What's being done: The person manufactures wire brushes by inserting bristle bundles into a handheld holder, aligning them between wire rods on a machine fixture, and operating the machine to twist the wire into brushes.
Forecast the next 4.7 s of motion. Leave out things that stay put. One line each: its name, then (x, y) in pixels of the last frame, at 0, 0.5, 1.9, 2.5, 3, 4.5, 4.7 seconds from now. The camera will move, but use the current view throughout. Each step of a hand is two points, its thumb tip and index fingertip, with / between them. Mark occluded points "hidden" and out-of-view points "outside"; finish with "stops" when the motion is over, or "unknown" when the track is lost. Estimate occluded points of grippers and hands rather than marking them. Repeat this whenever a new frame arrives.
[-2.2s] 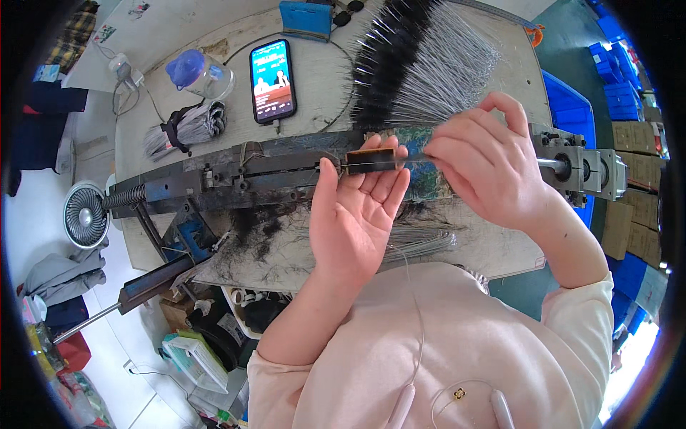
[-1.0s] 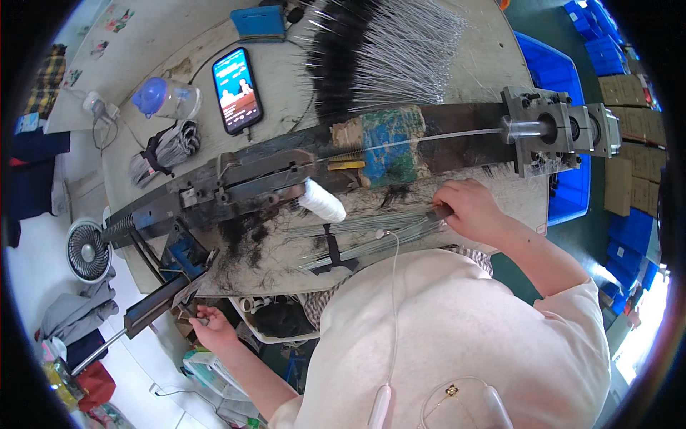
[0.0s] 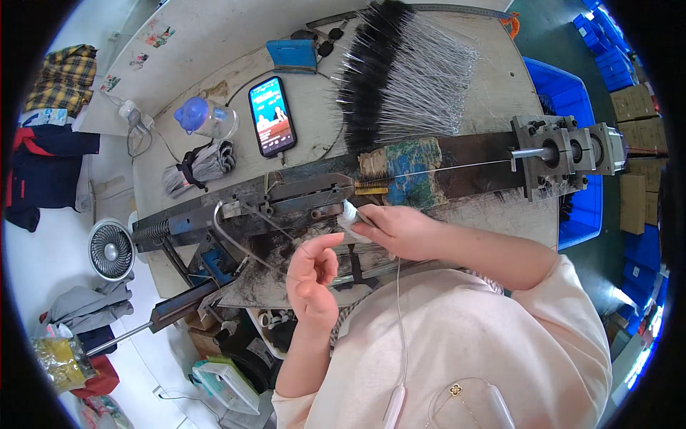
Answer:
yellow bristle holder: (371, 188) (371, 188) (371, 188) (377, 182) (422, 200) (368, 181) (367, 181)
flat metal blade: (364, 219) (484, 174) (363, 202) (403, 208) (452, 172) (377, 176) (375, 179)
white wrapped clamp handle: (353, 220) (356, 227) (336, 219) stops
wire brush stem: (434, 171) (444, 138) hidden hidden hidden hidden hidden
wire brush stem: (238, 238) (402, 195) (470, 165) (390, 175) stops
left hand: (293, 285)/(332, 238) (340, 249)/(353, 237) (363, 228)/(351, 217) (237, 279)/(247, 274) (338, 250)/(348, 246) (311, 187)/(367, 161) (312, 187)/(366, 160)
right hand: (360, 228)/(364, 225) (486, 158)/(483, 148) (368, 194)/(352, 186) (400, 206)/(374, 187) (436, 183)/(421, 172) (423, 174)/(411, 166) (422, 175)/(409, 170)

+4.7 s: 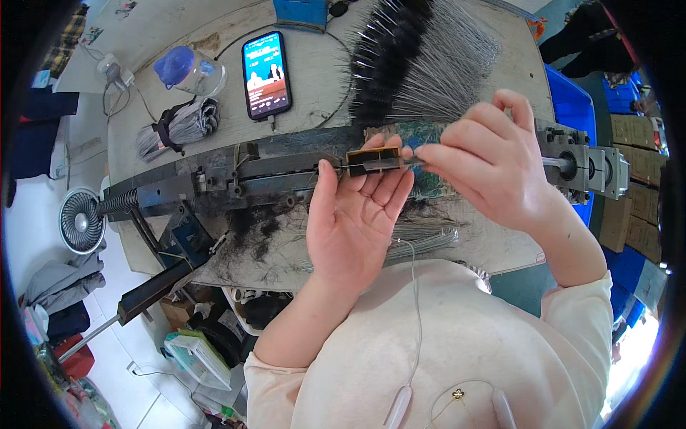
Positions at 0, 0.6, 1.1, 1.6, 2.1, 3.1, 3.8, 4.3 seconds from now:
yellow bristle holder: (373, 160) (371, 159) (369, 160) (378, 164) (380, 172) stops
flat metal blade: (394, 163) (412, 162) (420, 189) (487, 237) (447, 227) (373, 211) (501, 116) (499, 193)
white wrapped clamp handle: (339, 207) (339, 207) (339, 207) (339, 207) (339, 207) (358, 203) (366, 216) (366, 216)
wire brush stem: (412, 161) (412, 161) (412, 161) (412, 161) (412, 161) (412, 161) (448, 86) hidden
wire brush stem: hidden hidden hidden hidden hidden (238, 250) (450, 172) (469, 178)
left hand: (317, 162)/(382, 138) (316, 163)/(380, 138) (313, 159)/(381, 140) (356, 179)/(381, 167) (180, 305)/(191, 300) (288, 271)/(320, 220) (354, 229)/(362, 224) (403, 184)/(400, 180)
right hand: (448, 167)/(437, 159) (446, 164)/(438, 156) (446, 170)/(445, 162) (479, 227)/(467, 210) (455, 231)/(453, 222) (364, 209)/(365, 209) (507, 121)/(502, 109) (493, 179)/(478, 159)

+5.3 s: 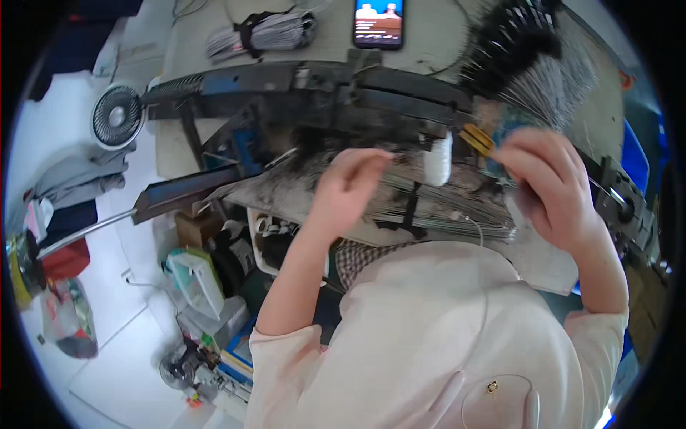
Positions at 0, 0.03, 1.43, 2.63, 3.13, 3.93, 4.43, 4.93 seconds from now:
yellow bristle holder: (478, 139) (478, 139) (490, 121) (482, 128) (478, 123) (465, 125) (458, 136) (458, 136)
flat metal blade: (525, 204) (522, 214) (521, 129) (501, 140) (503, 137) (557, 216) (505, 228) (564, 235)
wire brush stem: (600, 189) (600, 189) (481, 121) (512, 142) stops
left hand: (381, 158)/(382, 155) (351, 157)/(358, 157) (480, 135)/(495, 146) (442, 103)/(496, 108) (443, 102)/(495, 109) (454, 103)/(487, 116) (236, 209)/(252, 202) (225, 216)/(240, 214)
right hand: (505, 168)/(493, 140) (511, 182)/(499, 154) (523, 138)/(514, 119) (535, 163)/(531, 146) (545, 157)/(541, 144) (553, 197)/(556, 173) (512, 231)/(512, 223) (549, 227)/(557, 220)

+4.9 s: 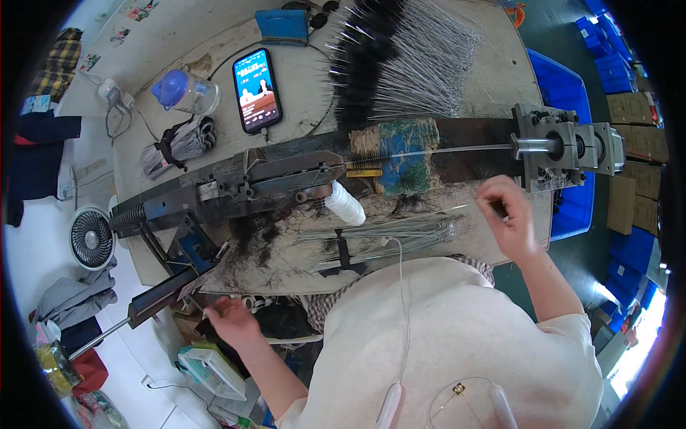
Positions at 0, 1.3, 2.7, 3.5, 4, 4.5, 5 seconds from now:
yellow bristle holder: (363, 169) (363, 169) (363, 169) (367, 168) (413, 144) (359, 155) (356, 164)
flat metal blade: (498, 208) (478, 187) (360, 183) (399, 191) (454, 113) (391, 147) (364, 155)
wire brush stem: (427, 152) (408, 137) hidden hidden hidden hidden hidden
wire brush stem: (452, 209) (431, 196) (496, 150) (454, 148) (454, 148) (346, 165) (395, 159)
left hand: (206, 304)/(217, 299) (328, 227)/(334, 227) (360, 200)/(365, 192) (218, 265)/(230, 259) (372, 212)/(383, 220) (357, 171)/(381, 172) (301, 168)/(365, 141)
right hand: (481, 208)/(483, 198) (490, 185)/(488, 181) (362, 176)/(352, 167) (398, 186)/(371, 163) (434, 143)/(412, 126) (392, 151)/(381, 137) (413, 161)/(390, 148)

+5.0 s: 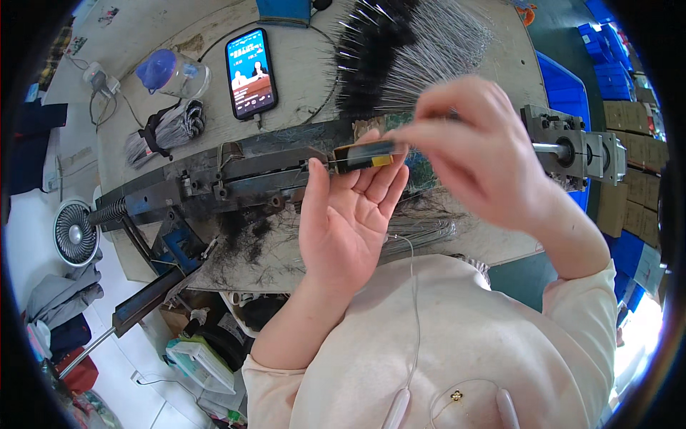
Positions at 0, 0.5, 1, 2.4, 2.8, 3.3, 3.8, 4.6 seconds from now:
flat metal blade: (377, 149) (376, 162) (378, 162) (442, 220) (484, 218) (512, 195) (541, 373) (510, 169)
wire brush stem: (405, 152) (405, 152) (405, 152) (405, 152) (405, 152) (405, 152) (405, 152) (463, 121)
wire brush stem: hidden hidden hidden hidden (459, 179) (454, 184) (421, 259) (430, 177)
left hand: (302, 160)/(374, 132) (300, 157)/(375, 130) (299, 156)/(370, 129) (305, 153)/(370, 134) (246, 249)/(271, 229) (174, 313)/(185, 308) (371, 245)/(375, 237) (348, 237)/(358, 219)
right hand: (431, 159)/(409, 143) (434, 158)/(423, 144) (437, 165)/(423, 150) (451, 198)/(441, 173) (463, 219)/(462, 206) (495, 189)/(486, 186) (474, 327)/(445, 295) (513, 164)/(511, 156)

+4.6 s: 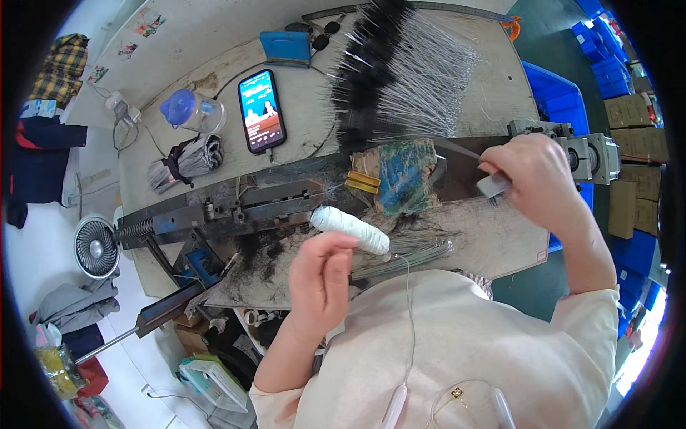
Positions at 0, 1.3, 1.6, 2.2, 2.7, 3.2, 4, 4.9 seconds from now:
yellow bristle holder: (362, 182) (362, 182) (362, 182) (362, 182) (362, 182) (364, 182) (365, 181) (378, 153)
flat metal blade: (493, 184) hidden hidden hidden (404, 235) (361, 200) (398, 211) (410, 141)
white wrapped clamp handle: (350, 230) (350, 230) (350, 230) (350, 230) (350, 230) (350, 232) (324, 221) (324, 221)
wire brush stem: (445, 145) (437, 136) (432, 133) (411, 66) hidden hidden hidden hidden
wire brush stem: (413, 198) (356, 233) (350, 230) (444, 213) (496, 171) (476, 172) (443, 170) (398, 180)
left hand: (344, 252)/(352, 237) (300, 271)/(311, 264) (302, 269)/(312, 262) (386, 237)/(388, 231) (348, 213)/(345, 206) (364, 225)/(361, 209) (226, 274)/(238, 271) (380, 190)/(398, 192)
right hand: (497, 179)/(493, 172) (502, 178)/(506, 175) (507, 182)/(506, 176) (494, 62)/(475, 45) (412, 206)/(409, 201) (365, 194)/(354, 187) (402, 201)/(375, 178) (402, 152)/(390, 140)

